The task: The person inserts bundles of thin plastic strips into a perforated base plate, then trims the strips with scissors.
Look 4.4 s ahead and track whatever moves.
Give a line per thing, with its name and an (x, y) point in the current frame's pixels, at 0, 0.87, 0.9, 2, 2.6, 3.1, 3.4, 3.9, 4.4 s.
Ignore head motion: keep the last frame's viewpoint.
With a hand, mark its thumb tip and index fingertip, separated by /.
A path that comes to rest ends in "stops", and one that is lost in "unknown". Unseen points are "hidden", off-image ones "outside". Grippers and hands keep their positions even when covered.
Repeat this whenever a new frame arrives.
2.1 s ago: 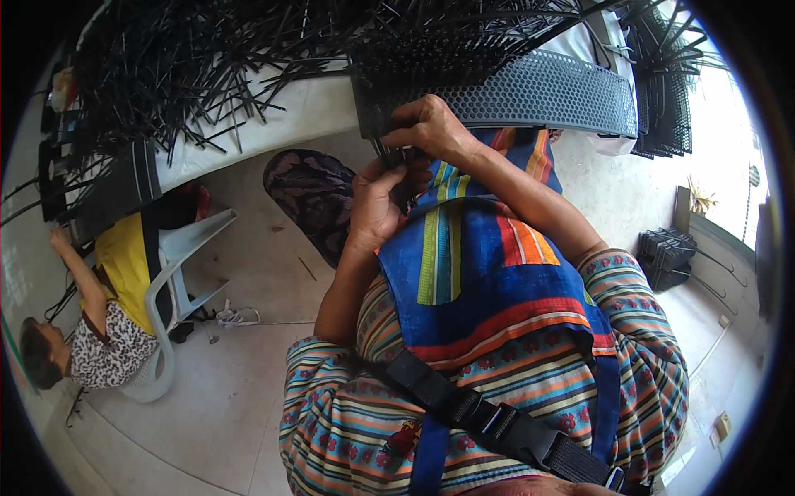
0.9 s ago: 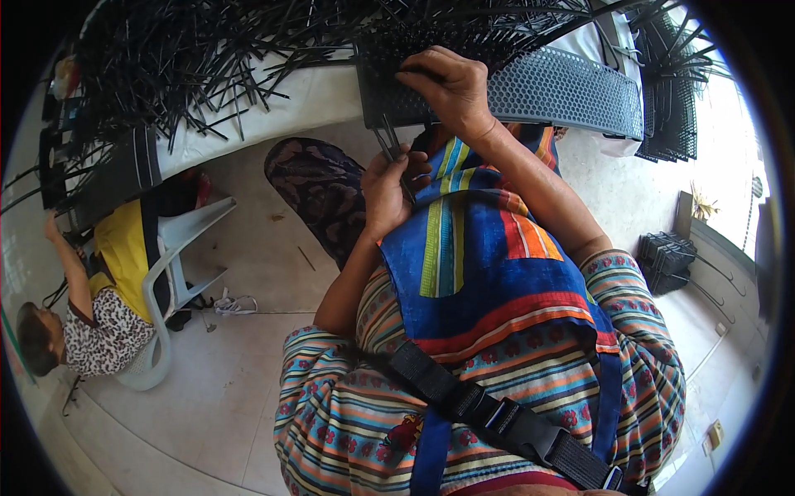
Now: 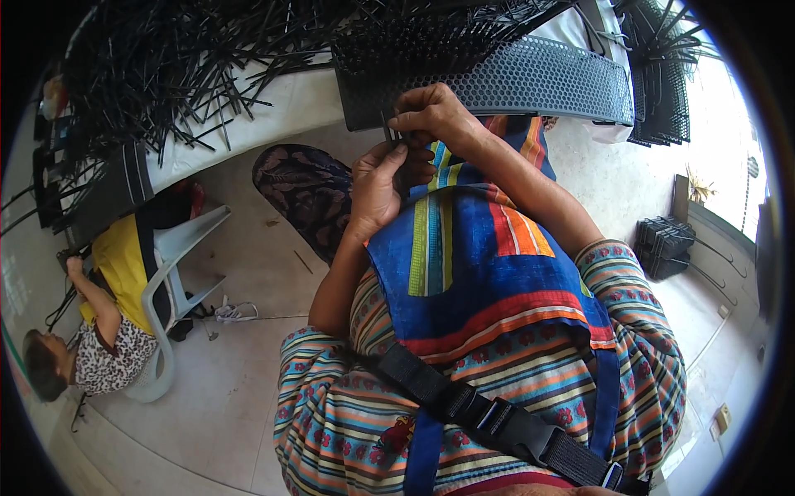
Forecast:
small bunch of black plastic strips: (393, 139) (405, 149) (405, 149) (401, 138) hidden hidden hidden hidden hidden
left hand: (402, 145)/(415, 140) (423, 166)/(433, 157) (423, 166)/(432, 155) (406, 149)/(422, 143) (402, 152)/(412, 148) (403, 153)/(411, 148) (405, 153)/(412, 148) (400, 154)/(406, 149) (394, 153)/(401, 149)
right hand: (392, 119)/(394, 122) (418, 69)/(419, 61) (417, 69)/(419, 61) (402, 94)/(405, 87) (428, 55)/(427, 48) (421, 60)/(424, 53) (425, 66)/(424, 60) (423, 74)/(424, 62) (401, 64)/(398, 55)

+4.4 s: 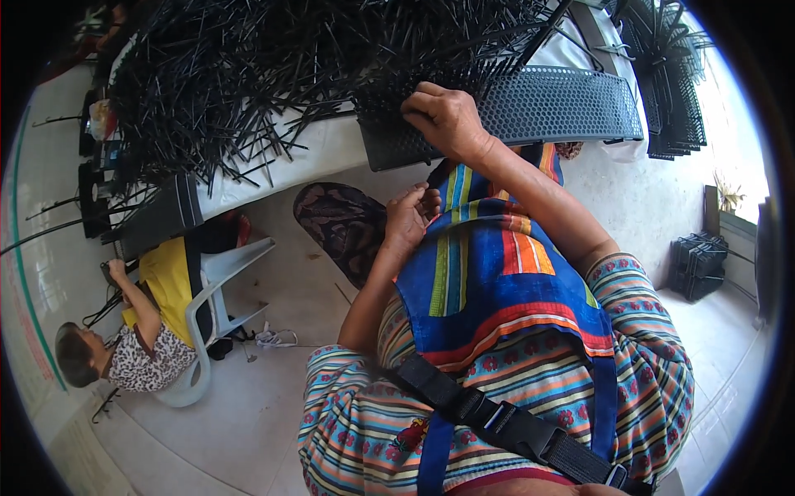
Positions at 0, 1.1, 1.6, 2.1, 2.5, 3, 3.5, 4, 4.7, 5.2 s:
thick bundle of black plastic strips: hidden hidden hidden hidden hidden (256, 29) (262, 41) (249, 38) (283, 38) (216, 151)
left hand: (421, 190)/(427, 187) (349, 116)/(315, 60) (308, 93)/(280, 60) (319, 101)/(289, 65) (309, 95)/(287, 57) (228, 58)/(228, 33) (271, 32)/(258, 26) (263, 21)/(268, 25) (282, 47)/(277, 49) (224, 174)/(221, 169)
right hand: (413, 113)/(410, 105) (465, 190)/(459, 182) (473, 199)/(464, 185) (469, 197)/(464, 180) (467, 198)/(461, 180) (463, 209)/(455, 199) (346, 84)/(337, 56) (297, 50)/(281, 26) (301, 38)/(306, 47) (310, 145)/(304, 137)

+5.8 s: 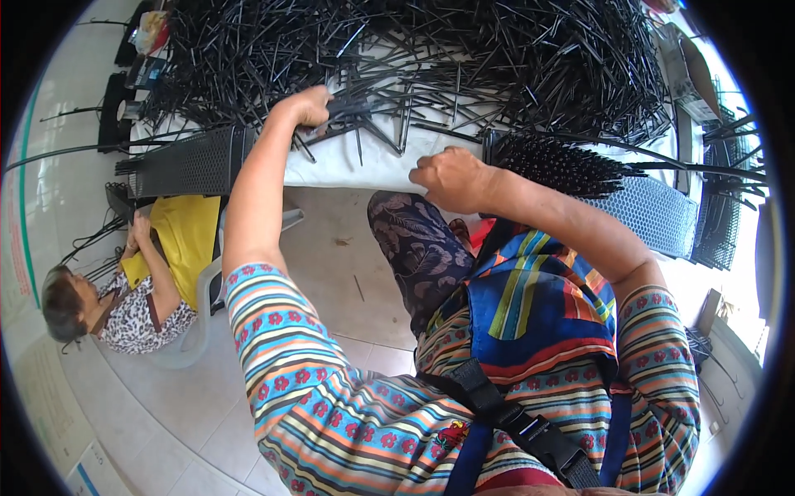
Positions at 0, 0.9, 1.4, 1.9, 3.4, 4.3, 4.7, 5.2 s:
thick bundle of black plastic strips: (344, 109) (346, 97) (351, 95) (517, 240) (521, 239) (517, 232) (522, 239) (524, 246)
left hand: (321, 125)/(328, 122) (368, 93)/(357, 87) (370, 87)/(365, 75) (529, 258)/(531, 247) (538, 252)/(541, 242) (531, 246)/(532, 242) (534, 250)/(533, 243) (538, 254)/(542, 242)
right hand: (434, 196)/(428, 181) (441, 227)/(434, 216) (454, 226)/(451, 210) (533, 230)/(531, 231) (598, 202)/(599, 195) (574, 192)/(577, 184) (575, 199)/(575, 193) (549, 230)/(550, 230)

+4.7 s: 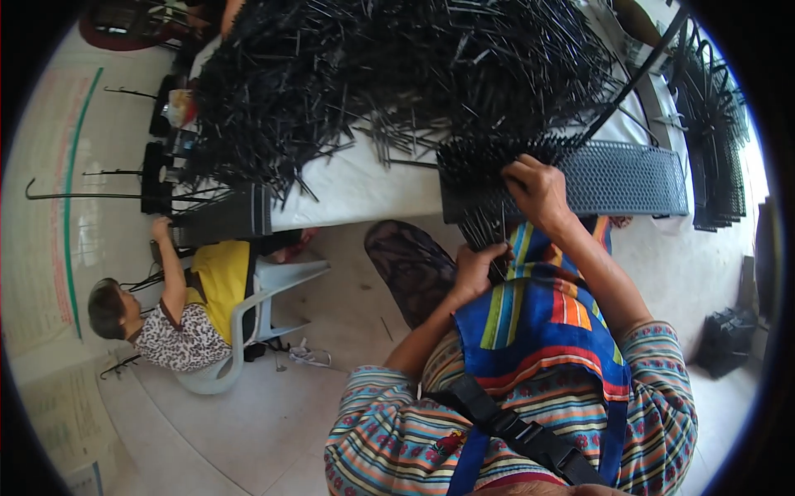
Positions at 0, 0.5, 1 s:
right hand: (511, 180)/(509, 174) (501, 219)/(503, 219) (532, 167)/(533, 154)

